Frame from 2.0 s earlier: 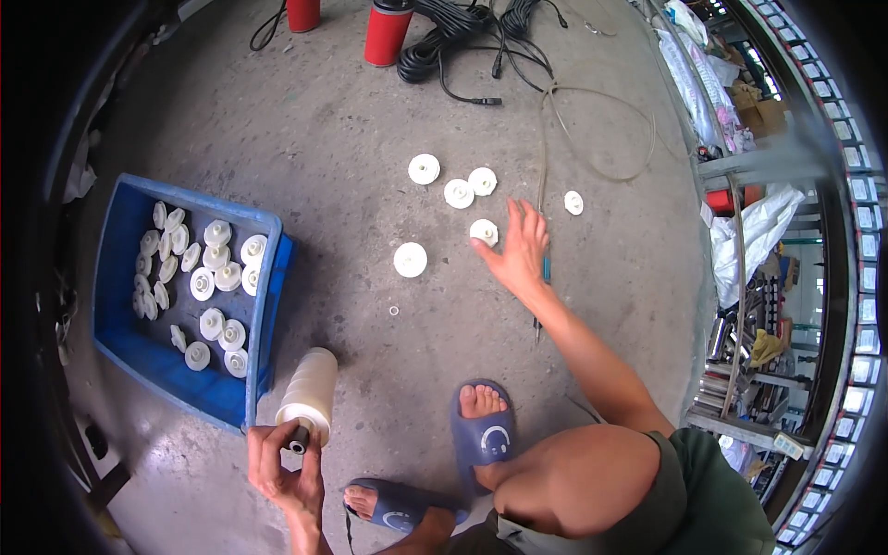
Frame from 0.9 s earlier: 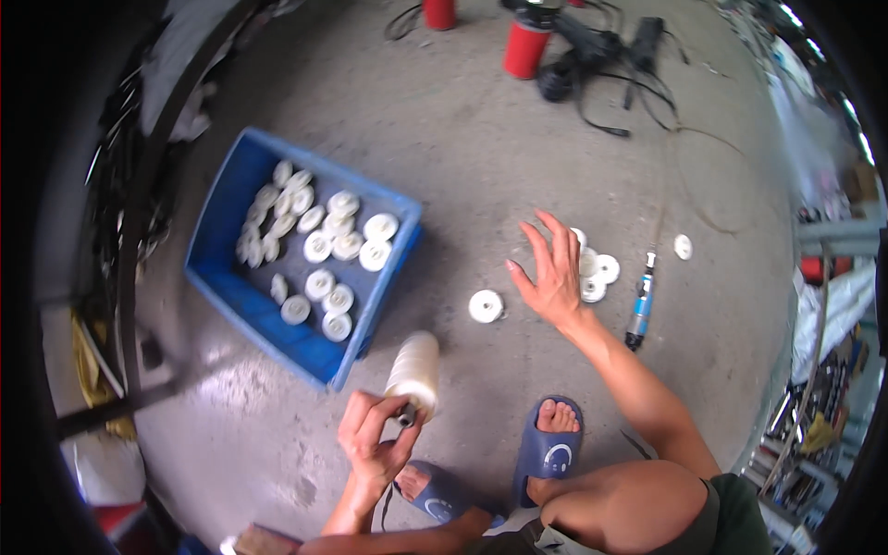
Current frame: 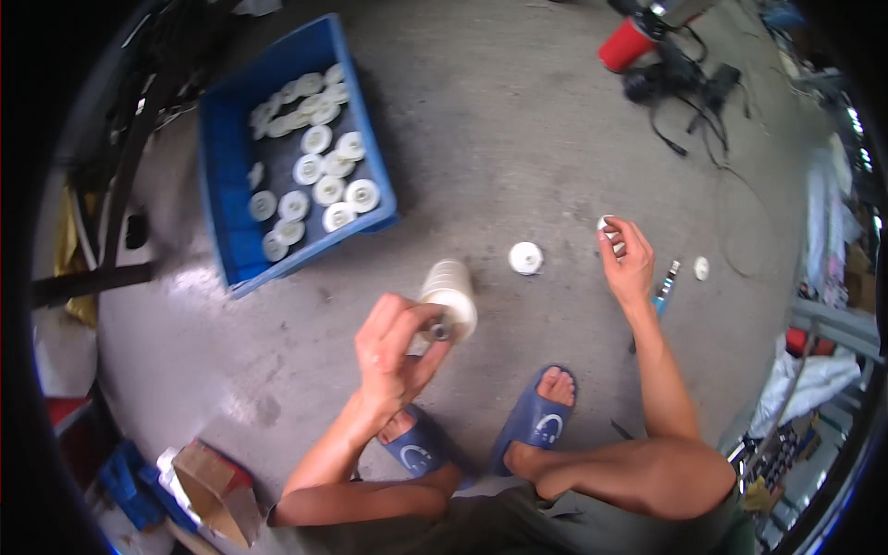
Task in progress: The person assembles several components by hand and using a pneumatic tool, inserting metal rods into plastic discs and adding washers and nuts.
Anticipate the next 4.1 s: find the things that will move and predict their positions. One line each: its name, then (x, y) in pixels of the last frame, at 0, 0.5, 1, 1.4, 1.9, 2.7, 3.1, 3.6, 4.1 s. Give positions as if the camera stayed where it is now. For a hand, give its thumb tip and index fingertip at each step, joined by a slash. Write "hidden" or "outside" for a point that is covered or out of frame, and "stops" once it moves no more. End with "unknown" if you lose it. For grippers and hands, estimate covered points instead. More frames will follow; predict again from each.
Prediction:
white impeller stack on metal shaft: (447, 298) (447, 304) (456, 293) (448, 289) (449, 283) (444, 295) (444, 289) (428, 302) (447, 290)
left hand: (441, 331)/(434, 312) (438, 337)/(432, 318) (467, 335)/(465, 310) (485, 321)/(478, 298) (455, 319)/(437, 296) (229, 290)/(228, 294) (256, 326)/(248, 318) (299, 322)/(293, 308) (274, 330)/(266, 325)
right hand: (600, 233)/(606, 220) (646, 280)/(666, 272) (464, 338)/(471, 308) (498, 318)/(497, 294) (481, 293)/(485, 272) (484, 301)/(483, 279) (480, 301)/(481, 278) (459, 320)/(460, 299) (426, 334)/(440, 317)

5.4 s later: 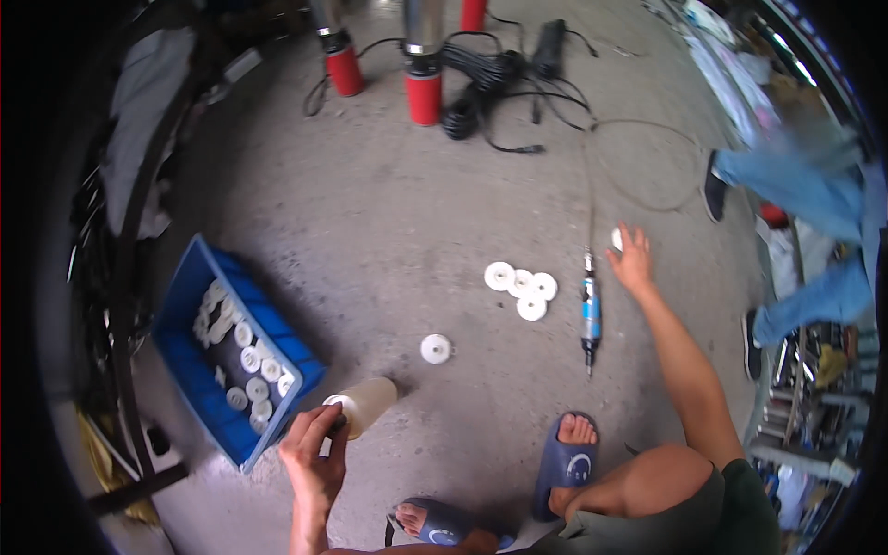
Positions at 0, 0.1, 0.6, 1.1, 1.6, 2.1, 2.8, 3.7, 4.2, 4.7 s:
white impeller stack on metal shaft: (361, 407) (344, 418) (381, 423) (356, 434) (347, 444) (340, 448) (333, 450) stops
white plastic disc: (619, 239) (614, 232) (545, 299) (503, 344) (503, 344) (503, 344) hidden hidden hidden hidden
left hand: (340, 429)/(335, 410) (336, 438)/(327, 421) (339, 441)/(330, 428) (308, 474)/(301, 468) (342, 472)/(339, 465) (344, 474)/(337, 473) (405, 540)/outside outside unknown
right hand: (612, 253)/(620, 225) (605, 243)/(608, 219) (537, 309)/(545, 287) (477, 392)/(478, 362) (479, 425)/(472, 405) (486, 412)/(469, 395) (427, 451)/(391, 440) unknown

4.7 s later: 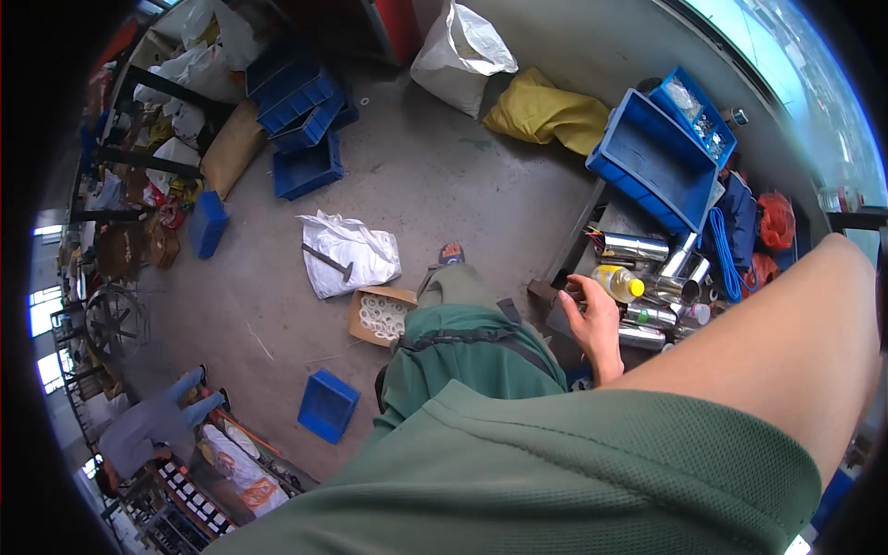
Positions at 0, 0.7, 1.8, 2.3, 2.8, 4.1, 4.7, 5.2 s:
left hand: (769, 412)/(773, 394) (729, 191)/(729, 183) (590, 112)/(585, 114) (551, 118)/(547, 122) (545, 131)/(541, 135) (596, 433)/(592, 431) (521, 536)/(519, 529) outside
right hand: (564, 294)/(572, 277) (712, 150)/(713, 150) (678, 106)/(680, 105) (683, 103)/(682, 103) (680, 104)/(680, 104) (646, 460)/(645, 470) (573, 517)/(570, 516) outside

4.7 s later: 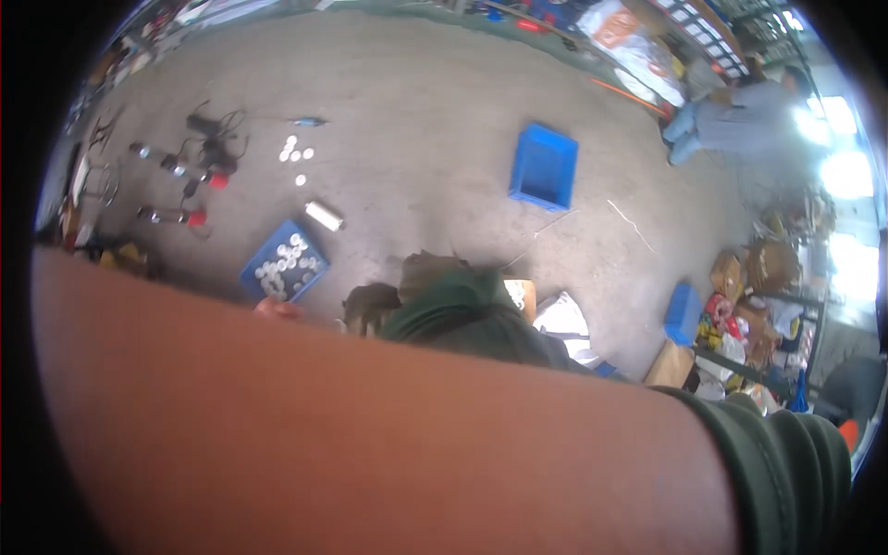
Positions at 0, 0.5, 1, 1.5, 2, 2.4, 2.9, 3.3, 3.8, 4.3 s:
white impeller stack on metal shaft: (323, 215) (323, 215) (323, 215) (323, 215) (332, 223) (327, 218) (294, 195) (291, 195) (293, 195) (306, 192)
blue pneumatic screwdriver: (308, 122) (308, 122) (308, 122) (308, 122) (308, 122) (308, 122) (308, 122) (308, 122) (306, 117) (287, 140)
left hand: (264, 298)/(272, 292) (250, 168)/(262, 170) (209, 246)/(216, 244) (245, 140)/(239, 141) (354, 229)/(345, 239) (343, 227)/(342, 231) (295, 192)/(288, 195) (296, 188)/(290, 189) (291, 191)/(288, 195) (303, 188)/(299, 191)
right hand: (268, 453)/(264, 438) (129, 318)/(132, 306) (264, 123)/(274, 117) (290, 145)/(295, 142) (307, 179)/(305, 178) (309, 180)/(307, 179) (289, 187)/(287, 187) (290, 188)/(287, 186) (309, 120)/(310, 104) (289, 142)/(286, 146)

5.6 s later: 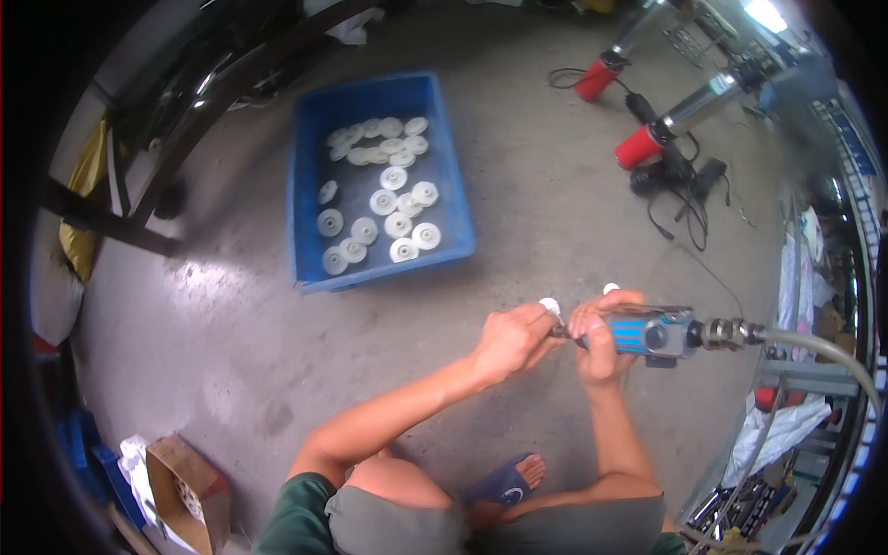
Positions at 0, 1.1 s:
white impeller stack on metal shaft: (549, 327) (487, 313)
blue pneumatic screwdriver: (645, 334) (619, 386)
left hand: (559, 342)/(554, 326) (428, 281)/(418, 301)
right hand: (593, 318)/(605, 297) (599, 382)/(616, 394)

